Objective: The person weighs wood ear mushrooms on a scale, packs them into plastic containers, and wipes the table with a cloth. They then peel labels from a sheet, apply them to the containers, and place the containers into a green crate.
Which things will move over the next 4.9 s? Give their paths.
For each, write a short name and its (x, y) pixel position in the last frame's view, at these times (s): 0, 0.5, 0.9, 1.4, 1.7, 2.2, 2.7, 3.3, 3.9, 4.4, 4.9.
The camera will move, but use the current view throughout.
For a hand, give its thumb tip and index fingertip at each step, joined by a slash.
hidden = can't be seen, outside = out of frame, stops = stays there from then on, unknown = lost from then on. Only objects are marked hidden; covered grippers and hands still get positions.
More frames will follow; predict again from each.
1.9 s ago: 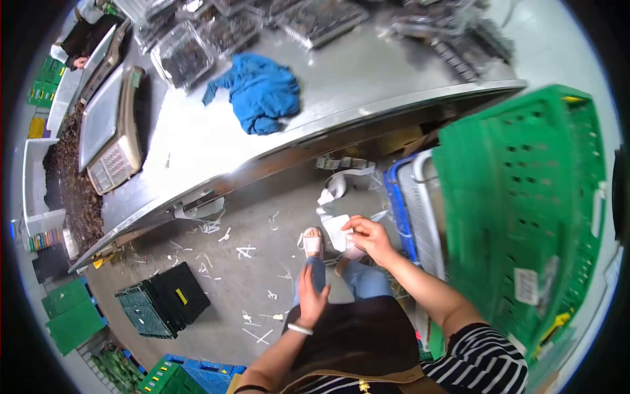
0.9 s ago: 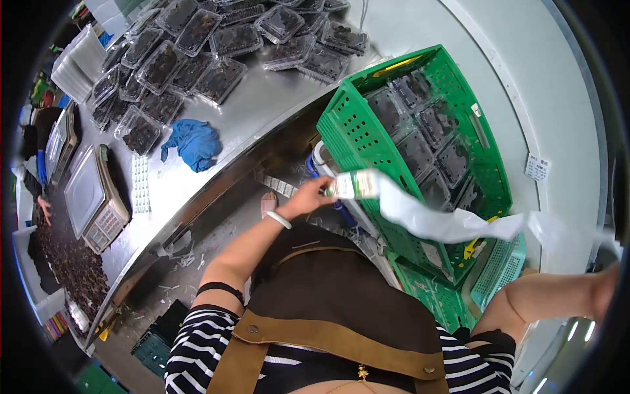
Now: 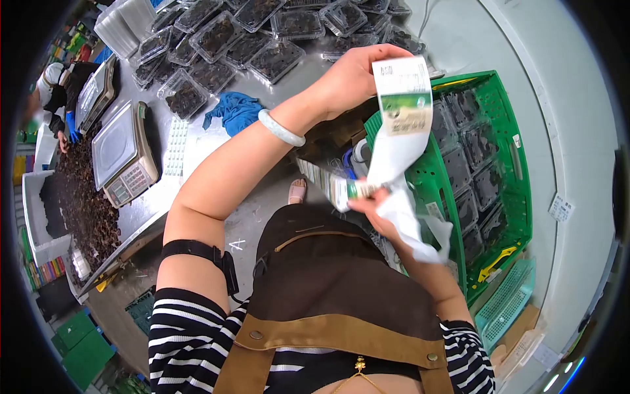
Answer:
long strip of product labels: (396, 153) (338, 190) (318, 146) (363, 128) (370, 129) (434, 154) (450, 137) (474, 136) (469, 148) (489, 183) (474, 179)
green and white product label: hidden hidden hidden hidden hidden (437, 146) (468, 104) stops
green and white product label: hidden hidden hidden hidden hidden hidden hidden (445, 139) (486, 144) stops
green and white product label: hidden hidden hidden hidden hidden hidden hidden hidden hidden (465, 181) (494, 182)
left hand: (408, 75)/(415, 62) (333, 158)/(346, 171) (324, 141)/(324, 118) (360, 142)/(365, 128) (362, 140)/(367, 120) (426, 153)/(413, 146) (453, 147)/(450, 136) (461, 131)/(452, 124) (468, 153)/(465, 149) (480, 180)/(474, 173) (469, 191)/(470, 187)
right hand: (349, 204)/(351, 188) (335, 226)/(332, 202) (335, 185)/(338, 170) (368, 141)/(373, 113) (389, 135)/(414, 114) (465, 147)/(467, 147) (468, 108)/(479, 105) (494, 129)/(500, 134) (499, 138)/(504, 139) (508, 178)/(507, 178) (505, 180)/(517, 177)

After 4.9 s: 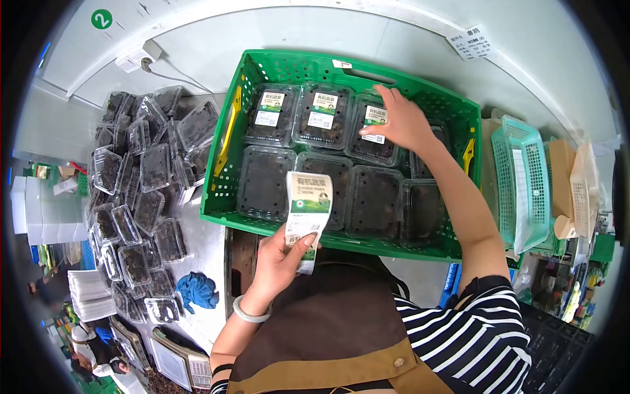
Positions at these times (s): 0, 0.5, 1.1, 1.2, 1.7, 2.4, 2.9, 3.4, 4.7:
long strip of product labels: (307, 217) (338, 235) (317, 231) (317, 234) (251, 268) (241, 263) (262, 242) (297, 250) (366, 256)
green and white product label: hidden (342, 215) (431, 149) stops
green and white product label: hidden hidden hidden hidden (271, 253) (263, 178) stops
green and white product label: hidden hidden hidden hidden hidden (254, 260) (321, 174) (324, 187) (324, 187)
green and white product label: hidden hidden hidden hidden hidden hidden hidden (307, 249) (377, 200)
left hand: (311, 240)/(313, 227) (327, 235)/(318, 232) (313, 255)/(315, 243) (315, 259)/(315, 245) (256, 272)/(248, 270) (256, 265)/(244, 255) (262, 261)/(265, 251) (306, 267)/(293, 241) (367, 263)/(351, 248)
right hand: (371, 122)/(381, 98) (357, 221)/(362, 213) (419, 146)/(432, 115) (366, 181)/(364, 144) (250, 256)/(253, 246) (253, 261)/(254, 255) (320, 169)/(331, 162) (313, 254)/(317, 248) (389, 247)/(391, 242)

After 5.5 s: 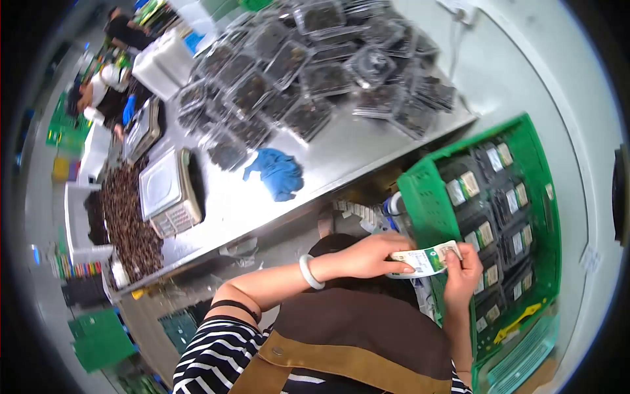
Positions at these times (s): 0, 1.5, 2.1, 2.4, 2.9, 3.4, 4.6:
sheet of small green stickers: hidden (292, 162) (430, 204) (438, 217) (421, 219) (438, 225) (425, 171)
left hand: (410, 272)/(412, 257) (288, 166)/(283, 142) (435, 188)/(436, 177) (439, 209)/(443, 197) (433, 199)/(422, 200) (449, 209)/(438, 208) (422, 143)/(419, 150)
right hand: (449, 252)/(448, 251) (306, 166)/(312, 152) (438, 204)/(454, 205) (444, 202)/(462, 188) (540, 277)/(537, 279) (534, 264)/(537, 265) (508, 148)/(520, 150)

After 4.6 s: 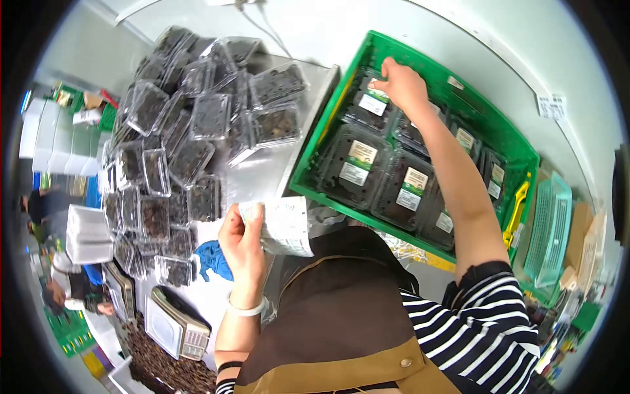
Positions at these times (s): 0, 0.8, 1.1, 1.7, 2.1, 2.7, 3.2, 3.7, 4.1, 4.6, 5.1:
sheet of small green stickers: (280, 226) (315, 252) (335, 270) (283, 241) (276, 239) (255, 255) (216, 294) (208, 312) (204, 321) stops
clear container of mushrooms: (173, 271) (173, 271) (173, 271) (173, 271) (173, 271) (173, 271) (173, 271) (172, 276) (163, 264) (165, 249) (176, 263)
clear container of mushrooms: hidden hidden hidden hidden hidden hidden hidden (139, 206) (139, 206) (177, 262) (180, 253)
left hand: (256, 206)/(260, 213) (313, 235)/(306, 236) (340, 259)/(332, 247) (271, 225)/(272, 221) (266, 224)/(266, 219) (242, 244)/(242, 241) (201, 287)/(202, 283) (169, 281)/(175, 287) (163, 268)/(168, 262) (161, 253)/(170, 254) (172, 261)/(177, 262)
right hand: (374, 85)/(389, 74) (337, 240)/(347, 220) (330, 250)/(340, 237) (484, 231)/(489, 231) (452, 208)/(458, 202) (413, 175)/(423, 163) (363, 151)/(372, 138) (212, 219)/(220, 214) (211, 203)/(222, 197) (193, 239)/(198, 243) (198, 230)/(200, 230)

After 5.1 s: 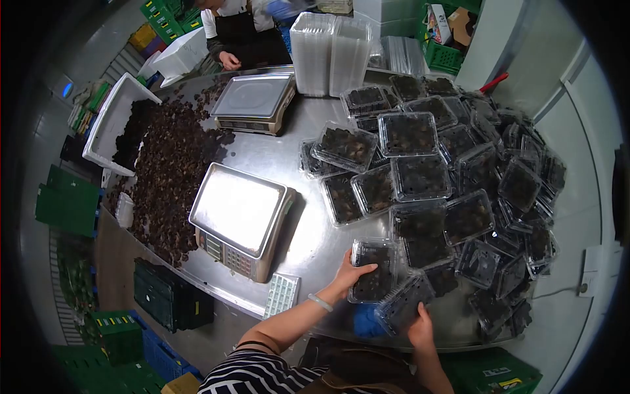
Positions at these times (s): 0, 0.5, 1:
clear container of mushrooms: (372, 271) (377, 271) (384, 296)
clear container of mushrooms: (405, 301) (433, 287) (441, 326)
left hand: (374, 266)/(359, 251) (380, 264)/(364, 251) (393, 288)/(391, 275)
right hand: (423, 305)/(417, 297) (447, 289)/(446, 283) (435, 327)/(438, 315)

